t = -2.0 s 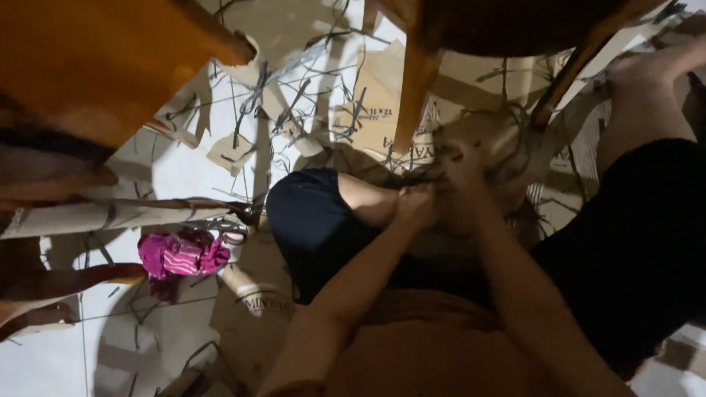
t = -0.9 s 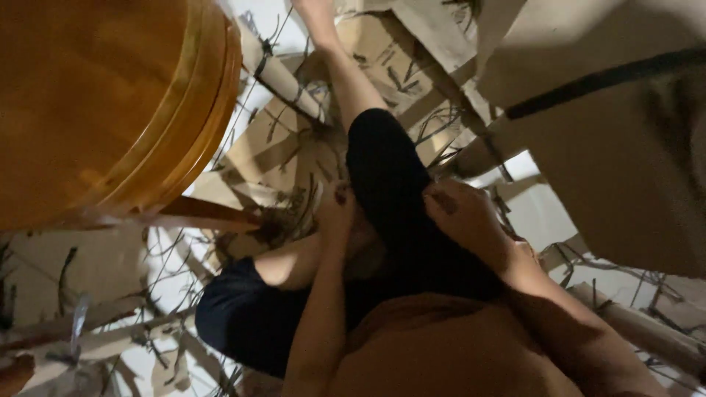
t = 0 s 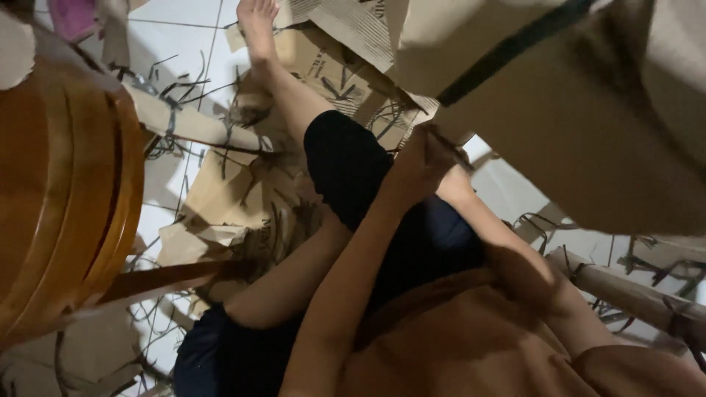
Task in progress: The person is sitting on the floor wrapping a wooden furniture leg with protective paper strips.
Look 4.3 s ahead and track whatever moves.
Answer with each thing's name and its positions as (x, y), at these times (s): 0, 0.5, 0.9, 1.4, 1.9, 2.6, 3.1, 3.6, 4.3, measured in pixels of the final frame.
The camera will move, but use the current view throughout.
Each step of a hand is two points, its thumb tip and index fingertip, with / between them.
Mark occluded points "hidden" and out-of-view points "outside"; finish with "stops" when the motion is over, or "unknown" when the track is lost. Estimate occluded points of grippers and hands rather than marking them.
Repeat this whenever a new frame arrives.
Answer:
cardboard-wrapped wooden chair: (574, 116) (611, 103) (630, 56) (649, 33) outside outside stops
bunch of long cardboard strips: hidden hidden hidden outside outside outside outside outside (383, 15)
left hand: (451, 157)/(436, 127) (514, 135)/(479, 104) (529, 147)/(523, 120) (515, 123)/(528, 105) (517, 122)/(531, 105) (480, 111)/(484, 96) (427, 111)/(418, 101) (429, 98)/(412, 89) (415, 112)/(401, 93)
right hand: (437, 149)/(450, 142) (473, 145)/(491, 140) (507, 150)/(531, 141) (656, 148)/(649, 120) (657, 124)/outside (458, 119)/(462, 102) (440, 75)/(451, 43) (434, 69)/(447, 46) (421, 117)/(412, 112)

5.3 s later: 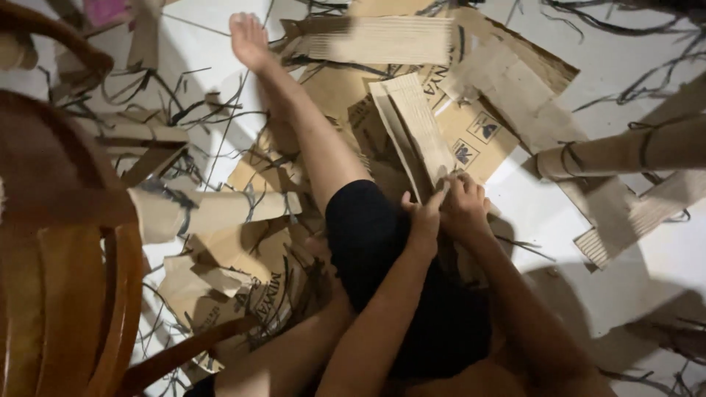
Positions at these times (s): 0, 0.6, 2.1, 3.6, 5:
bunch of long cardboard strips: (414, 135) (462, 110) (398, 118) (460, 200) (296, 237)
left hand: (443, 190)/(404, 194) (457, 211)/(450, 188) (447, 204)/(437, 187) (425, 201)/(411, 185) (304, 314)/(303, 303)
right hand: (437, 202)/(448, 179) (484, 200)/(495, 172) (429, 122)/(426, 113) (488, 220)/(495, 216) (299, 293)/(309, 291)

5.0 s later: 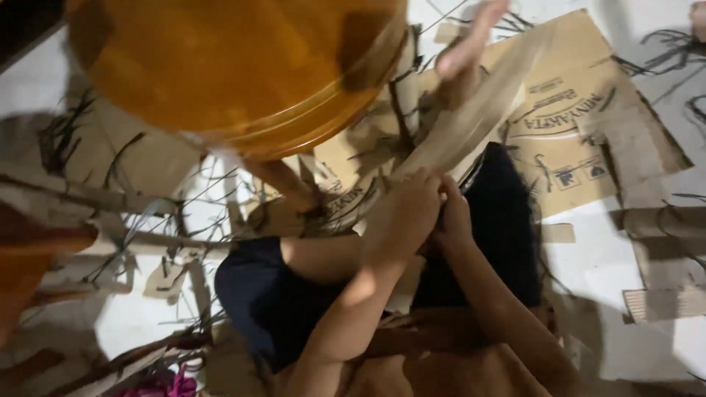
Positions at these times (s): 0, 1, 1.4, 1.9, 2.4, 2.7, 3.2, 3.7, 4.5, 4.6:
bunch of long cardboard strips: (463, 132) (401, 175) (398, 169) stops
short cardboard sheet: hidden (347, 197) (310, 203) (300, 207) (320, 183) (328, 205) (322, 158) (305, 194) (270, 212) (265, 214)
left hand: (441, 188)/(436, 184) (318, 205)/(334, 208) (277, 221)/(287, 229) (262, 222)/(259, 219) (292, 218)/(311, 209) (313, 220)/(307, 211) (280, 214)/(291, 214) (219, 235)/(219, 230) (238, 214)/(233, 209) (231, 216)/(233, 210)
right hand: (442, 172)/(435, 184) (387, 190)/(400, 158) (313, 246)/(321, 179) (314, 253)/(312, 197) (319, 215)/(331, 226) (325, 235)/(328, 244) (319, 192)/(327, 185) (341, 201)/(348, 214) (288, 183)/(303, 185) (289, 177)/(305, 190)

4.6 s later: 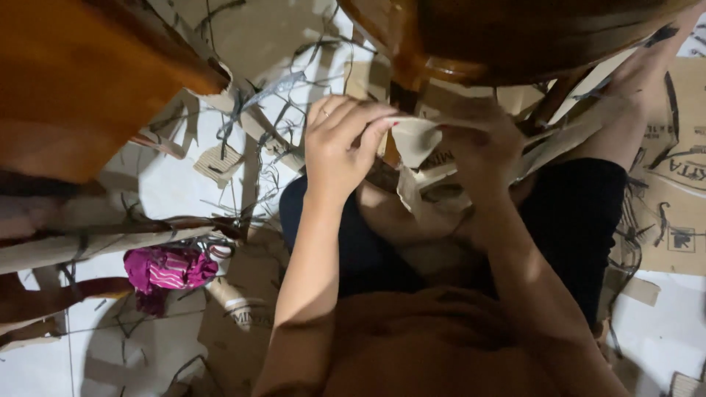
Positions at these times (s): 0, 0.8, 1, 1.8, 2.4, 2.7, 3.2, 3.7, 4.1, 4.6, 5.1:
short cardboard sheet: (417, 135) (395, 113) (396, 120) (426, 97) (442, 101) (431, 104) (403, 111) (384, 124) (385, 117) (392, 126) (394, 156)
black tying string: hidden hidden hidden hidden (488, 158) (485, 127) (437, 101) (421, 82) (401, 72) (426, 95) (439, 108)
left hand: (394, 120)/(395, 114) (384, 106)/(390, 95) (390, 119)/(384, 103) (387, 91)/(382, 87) (386, 89)/(371, 83) (388, 87)/(372, 86) (391, 88)/(372, 84) (394, 85)/(385, 46) (365, 63)/(377, 53) (407, 98)/(421, 95) (427, 96)/(433, 100)
right hand: (456, 104)/(465, 127) (437, 113)/(447, 105) (436, 123)/(437, 106) (449, 105)/(459, 89) (482, 175)/(476, 162) (493, 144)/(495, 139) (437, 89)/(433, 87) (401, 97)/(436, 59) (390, 86)/(428, 53) (419, 96)/(423, 98) (437, 106)/(438, 106)

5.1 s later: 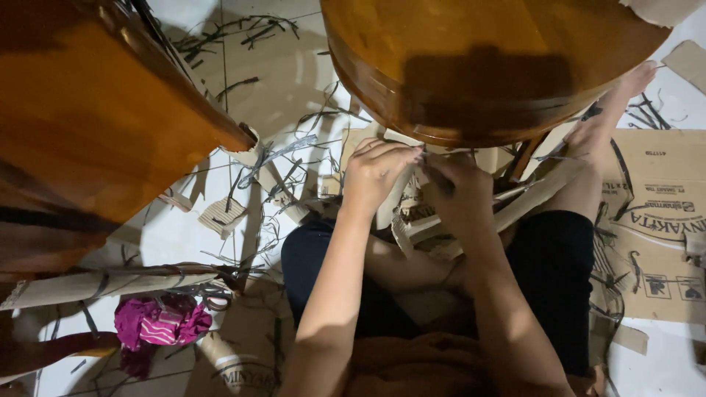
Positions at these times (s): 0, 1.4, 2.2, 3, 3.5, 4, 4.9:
black tying string: (425, 163) (401, 158) (394, 160) (390, 153) (391, 143) (413, 152) (411, 154)
left hand: (415, 154)/(420, 157) (402, 158)/(417, 155) (390, 159)/(400, 164) (356, 126)/(370, 136) (352, 140)/(353, 132) (392, 148)/(397, 148) (408, 154)/(409, 154)
right hand: (423, 162)/(424, 162) (423, 165)/(422, 162) (410, 167)/(404, 164) (406, 175)/(405, 185) (413, 152)/(419, 159) (422, 161)/(422, 169) (410, 165)/(407, 177)

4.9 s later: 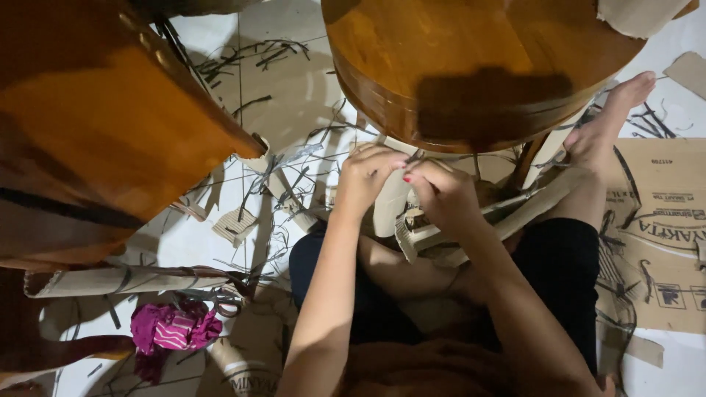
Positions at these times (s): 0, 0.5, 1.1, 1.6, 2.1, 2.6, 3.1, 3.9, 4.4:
black tying string: (410, 159) (394, 151) (390, 152) (391, 158) (397, 154) (397, 152) (396, 155) stops
left hand: (407, 159)/(408, 159) (395, 155)/(397, 163) (394, 167)/(377, 147) (394, 165)/(379, 149) (390, 164)/(370, 145) (392, 172)/(388, 159) (387, 167)/(364, 170) (439, 225)/(438, 231) (462, 260)/(468, 252)
right hand: (409, 169)/(407, 180) (404, 164)/(404, 157) (411, 161)/(400, 157) (406, 162)/(403, 163) (399, 166)/(397, 167) (399, 170)/(398, 163) (397, 169)/(397, 164) (517, 234)/(520, 228) (497, 221)/(499, 216)

